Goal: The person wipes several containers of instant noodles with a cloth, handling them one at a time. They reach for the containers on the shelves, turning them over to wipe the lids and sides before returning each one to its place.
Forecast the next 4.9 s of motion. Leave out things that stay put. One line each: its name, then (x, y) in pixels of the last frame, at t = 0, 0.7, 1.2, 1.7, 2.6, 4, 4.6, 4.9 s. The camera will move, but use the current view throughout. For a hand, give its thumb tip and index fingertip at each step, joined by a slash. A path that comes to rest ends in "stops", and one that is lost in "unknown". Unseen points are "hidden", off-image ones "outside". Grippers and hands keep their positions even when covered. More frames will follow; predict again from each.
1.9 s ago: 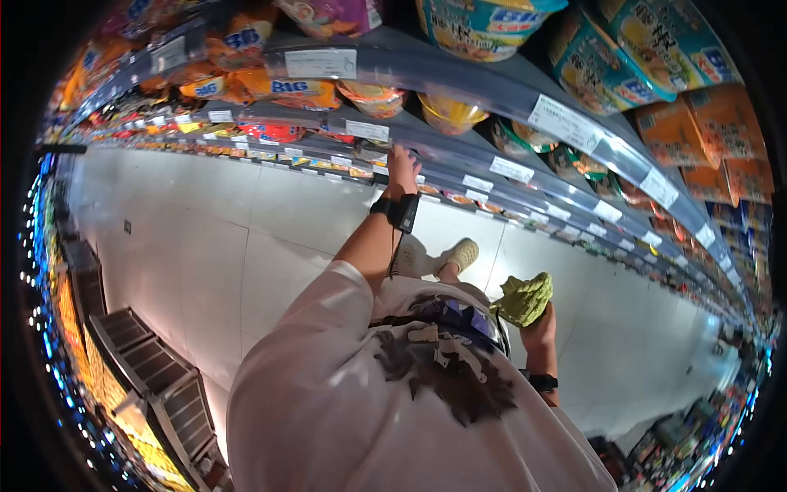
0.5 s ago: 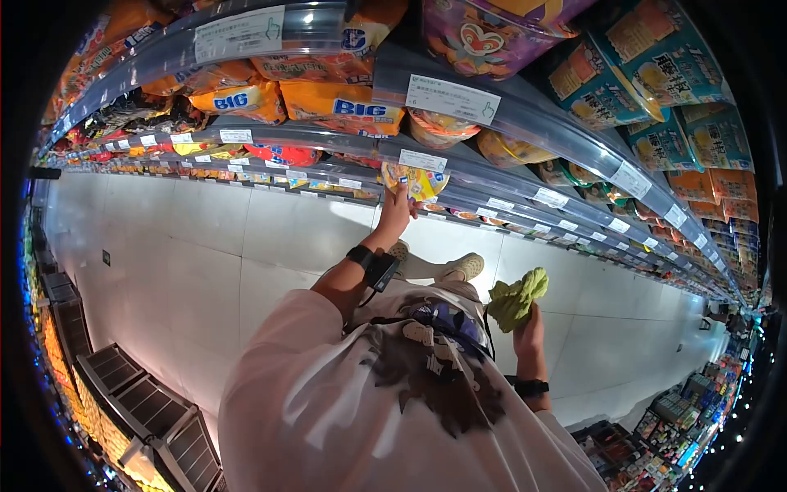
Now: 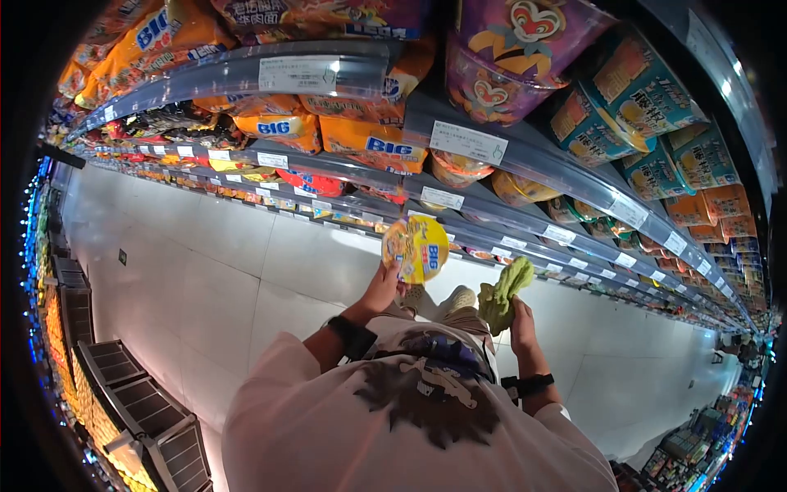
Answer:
green cloth: (504, 295) (526, 295) (540, 341) (532, 330) (516, 235) (561, 300) (521, 285) (519, 322)
yellow noodle cup: (414, 248) (496, 290) (555, 304) (553, 284) (513, 302) (517, 281) (462, 278) (426, 230)
left hand: (396, 260)/(404, 262) (475, 301)/(477, 295) (545, 347)/(533, 277) (543, 330)/(527, 260) (500, 317)/(509, 255) (500, 289)/(493, 269) (440, 270)/(451, 275) (411, 235)/(416, 232)
right hand: (516, 296)/(503, 296) (527, 283)/(505, 280) (549, 297)/(530, 301) (542, 300)/(528, 291) (536, 271)/(519, 272) (553, 301)/(543, 280) (541, 282)/(522, 267) (542, 322)/(527, 306)

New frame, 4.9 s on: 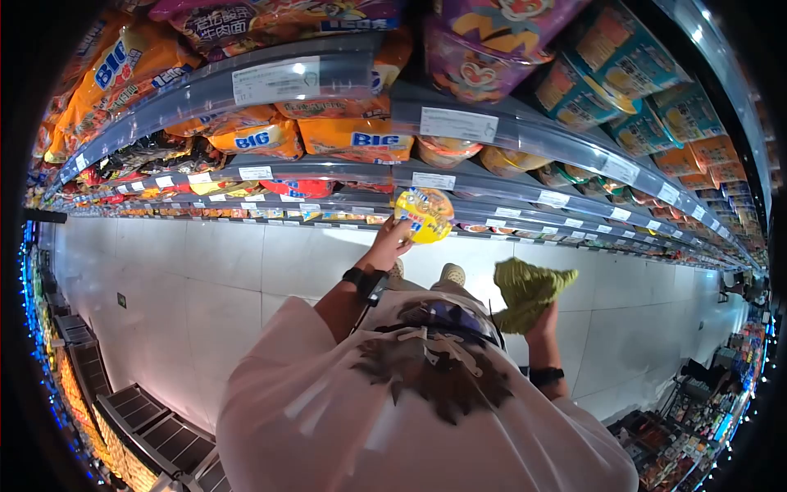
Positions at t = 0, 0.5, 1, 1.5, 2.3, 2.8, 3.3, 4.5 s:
green cloth: (529, 290) (531, 311) (528, 296) (537, 283) (553, 250) (566, 266) (565, 259) (601, 190)
purple noodle cup: (502, 25) (502, 25) (502, 25) (502, 25) (500, 16) (489, 8) (502, 35) (565, 251)
left hand: (409, 223)/(413, 219) (410, 204)/(410, 199) (415, 179)/(412, 179) (415, 183)/(414, 178) (578, 53)/outside (570, 34)/outside (574, 77)/(568, 2) (571, 310)/(542, 203)
right hand: (551, 287)/(534, 273) (555, 310)/(539, 295) (553, 291)/(536, 278) (560, 278)/(542, 266) (573, 241)/(555, 229) (587, 259)/(569, 246) (583, 255)/(567, 243) (605, 225)/(587, 207)

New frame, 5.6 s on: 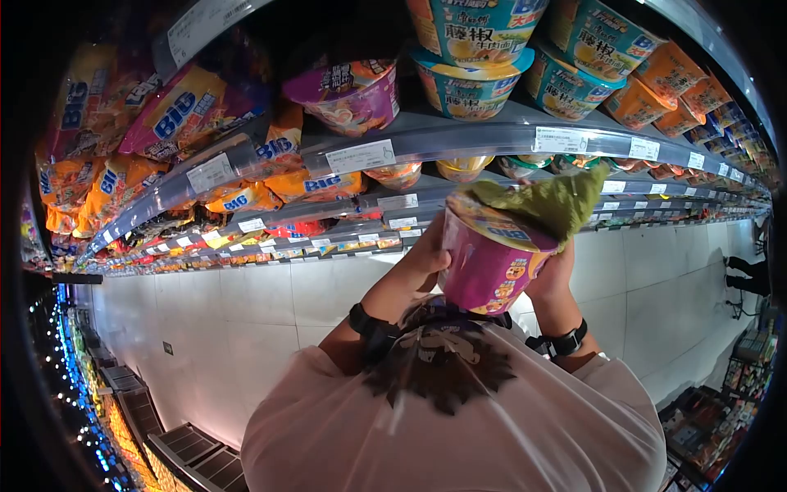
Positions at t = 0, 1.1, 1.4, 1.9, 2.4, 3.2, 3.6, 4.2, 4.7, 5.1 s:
green cloth: (553, 203) (476, 265) (472, 259) (494, 243) (528, 272) (479, 255) (445, 243) (480, 248) (490, 230) (535, 153)
purple noodle cup: (492, 256) (464, 303) (473, 313) (433, 252) (432, 268) (419, 212) (335, 110) (315, 51) (323, 46) (328, 50)
left hand: (452, 255)/(471, 210) (452, 294)/(426, 231) (473, 336)/(439, 235) (453, 302)/(432, 234) (410, 364)/(408, 263) (427, 327)/(317, 176) (403, 198)/(214, 136) (373, 46)/(232, 44) (363, 48)/(235, 48) (441, 102)/(404, 44)
right hand: (564, 213)/(530, 186) (499, 265)/(472, 246) (481, 249)/(451, 259) (482, 234)/(441, 236) (492, 220)/(475, 191) (438, 261)/(503, 197) (441, 263)/(462, 195) (483, 252)/(483, 215) (493, 236)/(496, 197) (530, 160)/(552, 90)

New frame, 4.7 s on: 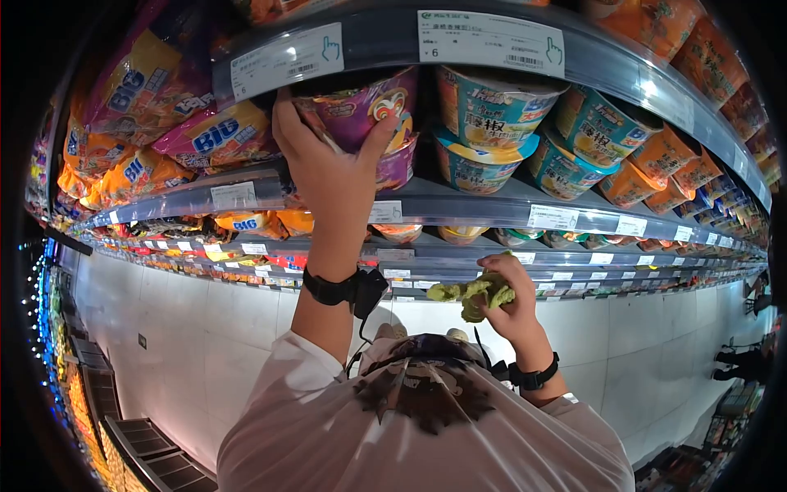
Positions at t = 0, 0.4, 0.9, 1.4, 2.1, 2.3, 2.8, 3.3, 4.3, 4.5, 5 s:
green cloth: (477, 294) (524, 234) (515, 186) (528, 194) (624, 272) (650, 299) (697, 361) (716, 345) (670, 332) (536, 358) (519, 348)
teal noodle cup: (494, 111) (494, 111) (498, 112) (509, 118) (506, 248) (529, 275) (510, 290) (540, 308) (521, 331) (549, 289) (491, 322)
left hand: (395, 122)/(286, 94) (451, 185)/(430, 130) (482, 152)/(425, 98) (489, 168)/(441, 119) (482, 289)/(474, 249) (501, 321)/(492, 270) (510, 354)/(504, 305) (537, 372)/(534, 318) (510, 400)/(487, 316) (511, 399)/(491, 316) (496, 382)/(465, 304)
right hand: (479, 299)/(486, 266) (519, 238)/(547, 180) (516, 170)/(552, 109) (529, 184)/(564, 116) (522, 310)/(551, 260) (531, 325)/(560, 282) (672, 427)/(690, 426) (691, 434)/(706, 437) (684, 364)/(707, 356) (562, 381)/(562, 359) (543, 389)/(523, 362)

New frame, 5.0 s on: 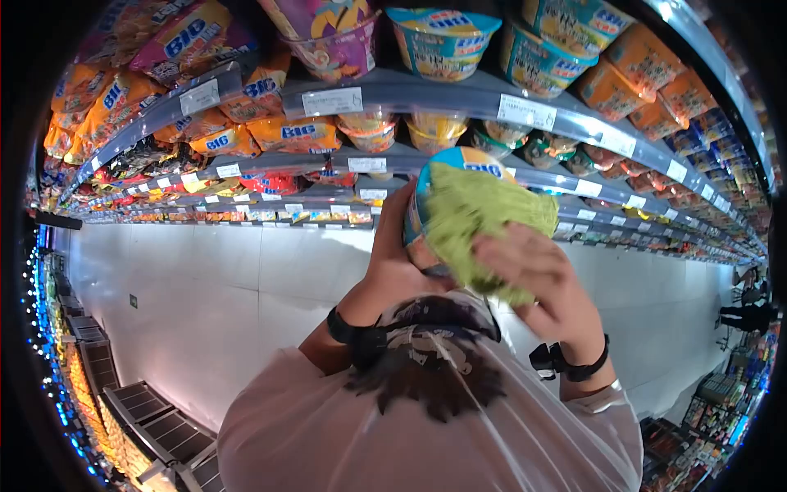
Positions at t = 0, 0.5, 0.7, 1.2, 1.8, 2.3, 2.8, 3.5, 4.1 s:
green cloth: (482, 224) (492, 211) (491, 156) (505, 211) (428, 295) (456, 258) (540, 227) (584, 137) (603, 85)
teal noodle cup: (453, 203) (432, 200) (457, 235) (411, 210) (426, 219) (421, 126) outside outside outside
left hand: (461, 280)/(424, 186) (400, 254)/(406, 192) (406, 300)/(421, 211) (336, 236)/(383, 180) (407, 284)/(349, 189) (453, 201)/(349, 132) (517, 18)/outside outside (591, 39)/outside
right hand: (515, 284)/(487, 241) (479, 268)/(486, 226) (507, 239)/(477, 211) (473, 257)/(477, 213) (465, 216)/(432, 205) (507, 216)/(472, 196) (579, 229)/(557, 202) (610, 146)/(596, 130) (609, 65)/(626, 31)

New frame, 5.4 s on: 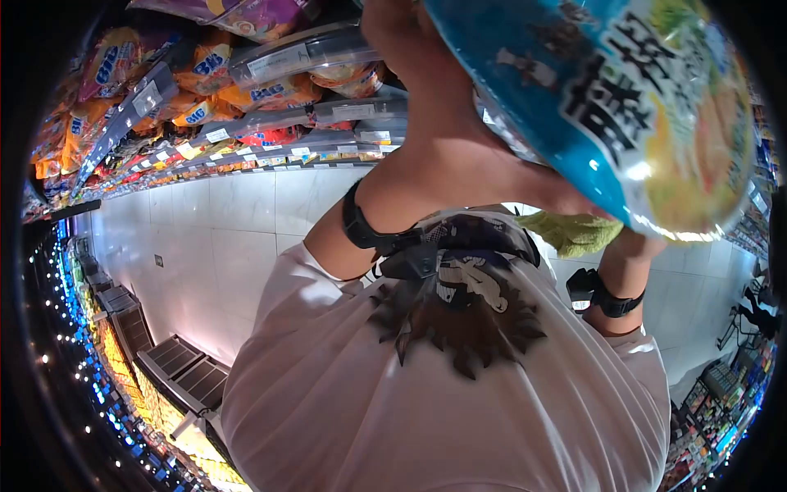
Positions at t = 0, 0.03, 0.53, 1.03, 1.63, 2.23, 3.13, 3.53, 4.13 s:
green cloth: (575, 231) (570, 232) (441, 170) (367, 242) (418, 220) (517, 169) (569, 222) (616, 188) (635, 212)
teal noodle cup: (603, 111) (593, 109) (428, 217) (364, 239) (409, 253) (491, 223) (539, 126) (584, 64) hidden
left hand: (588, 176)/outside (575, 182)/outside (429, 259)/(417, 167) (384, 260)/(399, 202) (424, 289)/(400, 202) (505, 264)/(460, 172) (587, 199)/(482, 126) (609, 166)/(600, 93) unknown
right hand: (643, 191)/(648, 146) (634, 188)/(646, 140) (462, 210)/(451, 197) (414, 289)/(396, 264) (439, 272)/(423, 238) (544, 220)/(523, 192) (582, 181)/(558, 178) (640, 181)/(619, 161) (670, 209)/(644, 181)

